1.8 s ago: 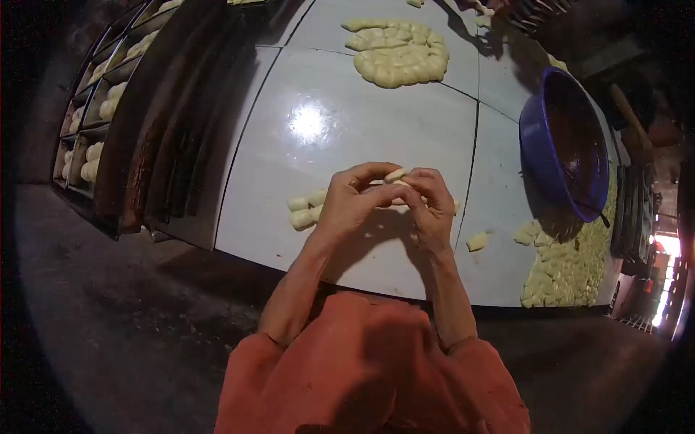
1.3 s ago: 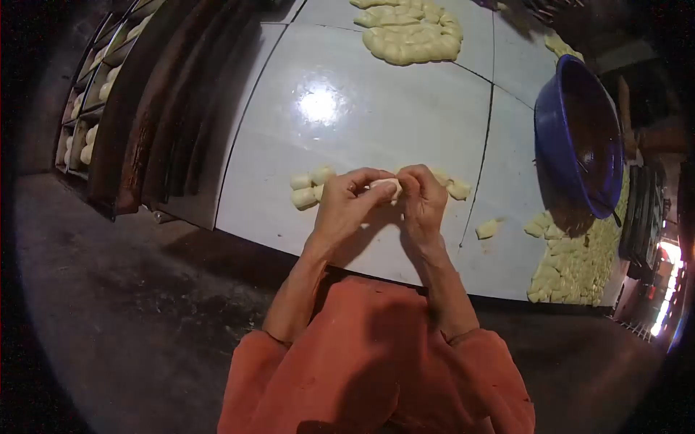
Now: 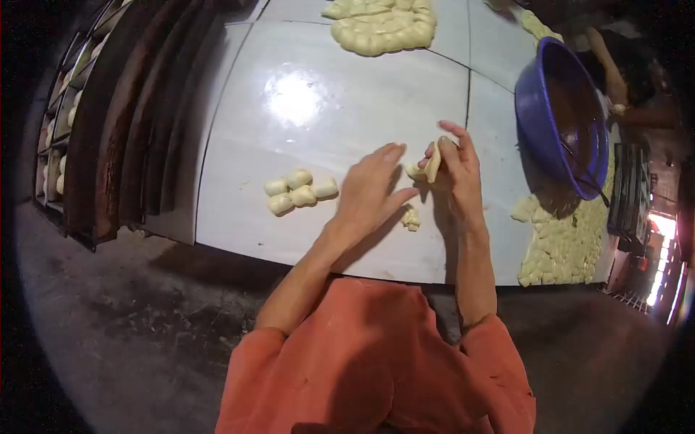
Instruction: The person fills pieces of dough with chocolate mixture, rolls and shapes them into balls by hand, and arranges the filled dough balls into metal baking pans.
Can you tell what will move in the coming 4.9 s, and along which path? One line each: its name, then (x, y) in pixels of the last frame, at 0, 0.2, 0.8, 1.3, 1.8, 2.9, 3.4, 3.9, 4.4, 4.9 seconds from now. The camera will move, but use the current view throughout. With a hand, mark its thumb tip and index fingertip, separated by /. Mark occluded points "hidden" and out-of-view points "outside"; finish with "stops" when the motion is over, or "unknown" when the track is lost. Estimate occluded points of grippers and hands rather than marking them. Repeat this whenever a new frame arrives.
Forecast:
pale dough piece: (433, 163) (452, 168) (459, 176) (504, 190) (473, 188) (545, 140) (568, 139) (424, 144) (381, 151) (383, 156)
left hand: (411, 184)/(401, 144) (444, 176)/(443, 157) (450, 184)/(454, 137) (445, 189)/(444, 152) (472, 182)/(466, 171) (493, 181)/(487, 168) (508, 169)/(504, 160) (401, 128)/(409, 132) (374, 125)/(380, 124) (367, 153)/(374, 138)
right hand: (445, 136)/(435, 130) (458, 147)/(453, 137) (459, 170)/(456, 167) (510, 186)/(504, 176) (483, 182)/(482, 173) (543, 141)/(540, 138) (578, 120)/(572, 119) (426, 155)/(438, 119) (380, 146)/(377, 140) (384, 150)/(390, 133)

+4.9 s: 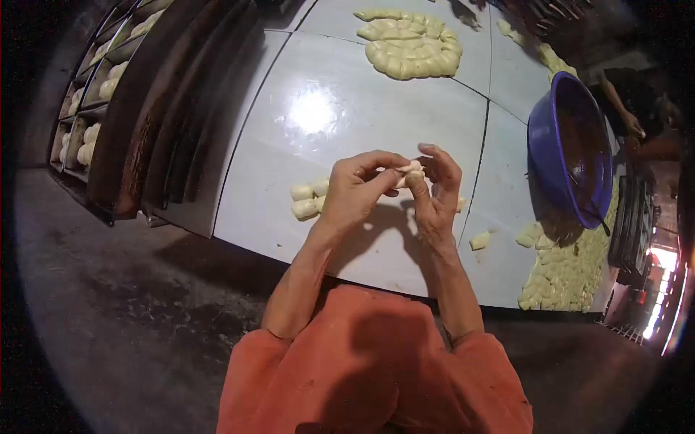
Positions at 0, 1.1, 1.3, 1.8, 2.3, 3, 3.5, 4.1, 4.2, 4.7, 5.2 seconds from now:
cluster of filled dough balls: (309, 200) (327, 197) (337, 199) (325, 197) stops
pale dough piece: (408, 174) (337, 188) (345, 188) (349, 183) stops
pale dough piece: (456, 203) (456, 203) (456, 203) (460, 213) (473, 225) (492, 237) hidden hidden hidden (569, 179) (463, 172)
left hand: (396, 169)/(403, 157) (329, 207)/(326, 174) (338, 214)/(335, 171) (449, 215)/(454, 191) (466, 222)/(479, 204) (481, 257)/(492, 212) (535, 263)/(545, 203) (515, 217)/(511, 191) (512, 215)/(509, 194) (533, 205)/(530, 197) (455, 163)/(455, 162)
right hand: (412, 168)/(419, 154) (344, 195)/(346, 175) (360, 202)/(362, 180) (464, 206)/(462, 205) (467, 223)/(467, 218) (505, 233)/(502, 223) (527, 235)/(529, 223) (568, 162)/(564, 163) (552, 169)/(550, 169) (591, 164)/(582, 162) (473, 182)/(479, 155)

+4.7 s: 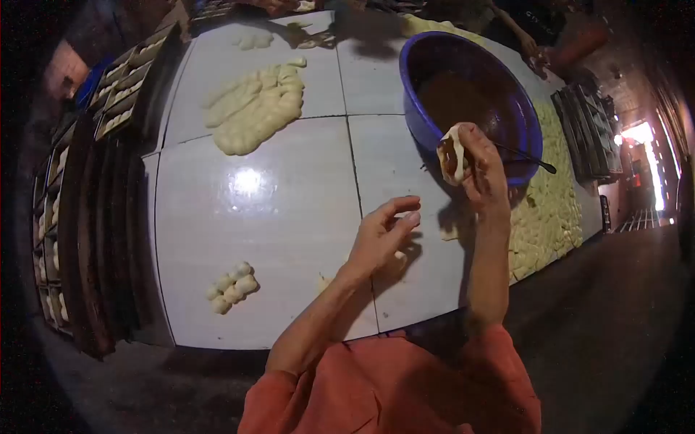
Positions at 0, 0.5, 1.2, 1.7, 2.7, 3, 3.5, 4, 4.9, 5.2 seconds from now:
pale dough piece: (453, 154) (320, 219) (286, 238) (283, 260) (269, 271) stops
pale dough piece: (400, 256) (400, 256) hidden hidden (357, 255) (383, 249) (346, 273) (376, 270) (385, 238) (414, 202)
left hand: (413, 212)/(414, 199) (300, 219)/(309, 213) (271, 231)/(277, 221) (275, 259)/(284, 249) (278, 286)/(262, 261) (331, 291)/(327, 279) (335, 281)/(318, 254) (341, 277)/(338, 259) (388, 247)/(368, 203) (429, 240)/(408, 197)
right hand: (465, 124)/(455, 128) (317, 232)/(317, 200) (285, 247)/(275, 231) (275, 248)/(284, 243) (347, 265)/(349, 247) (376, 247)/(367, 245) (347, 264)/(340, 260) (364, 273)/(363, 270) (379, 240)/(379, 227) (440, 185)/(435, 174)

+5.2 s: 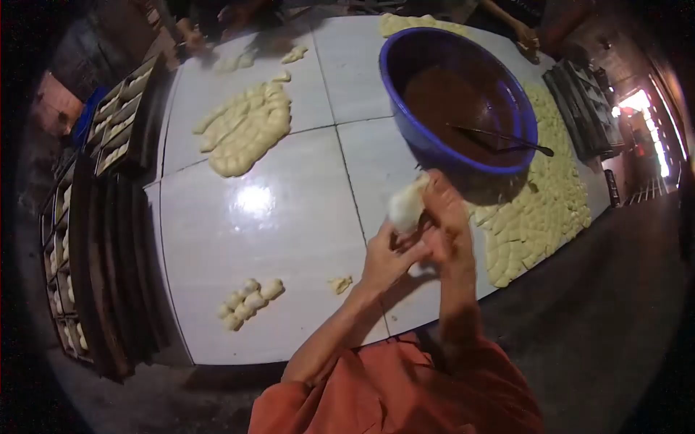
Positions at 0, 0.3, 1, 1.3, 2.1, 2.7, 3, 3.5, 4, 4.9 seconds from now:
cluster of filled dough balls: (248, 304) (248, 304) (248, 304) (248, 304) (248, 304) (248, 304) (248, 304) (269, 285) (259, 295) (257, 312)
pale dough piece: (408, 204) (441, 124) (358, 207) (307, 233) (272, 257) (271, 285) (256, 286) (248, 284) hidden hidden
left hand: (425, 242)/(401, 200) (395, 250)/(389, 232) (336, 208)/(361, 201) (291, 234)/(300, 225) (262, 258)/(268, 247) (265, 280)/(267, 270) (237, 287)/(238, 271) (258, 302)/(242, 280) (239, 334)/(205, 284) (215, 346)/(215, 335)
right hand: (427, 185)/(422, 175) (441, 122)/(443, 126) (386, 178)/(364, 172) (300, 249)/(302, 215) (276, 258)/(273, 248) (265, 274)/(268, 267) (265, 286)/(260, 272) (257, 295)/(246, 273) (254, 318)/(234, 270) (238, 332)/(231, 315)

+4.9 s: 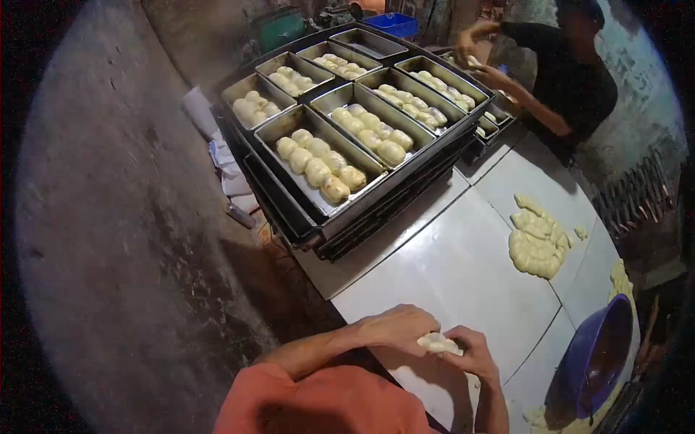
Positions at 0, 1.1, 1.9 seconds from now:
cluster of filled dough balls: (438, 344) (384, 58) (380, 66)
left hand: (426, 345)/(427, 335) (356, 43)/(366, 39) (358, 53)/(371, 47)
right hand: (439, 351)/(443, 335) (364, 43)/(375, 40) (371, 52)/(375, 51)

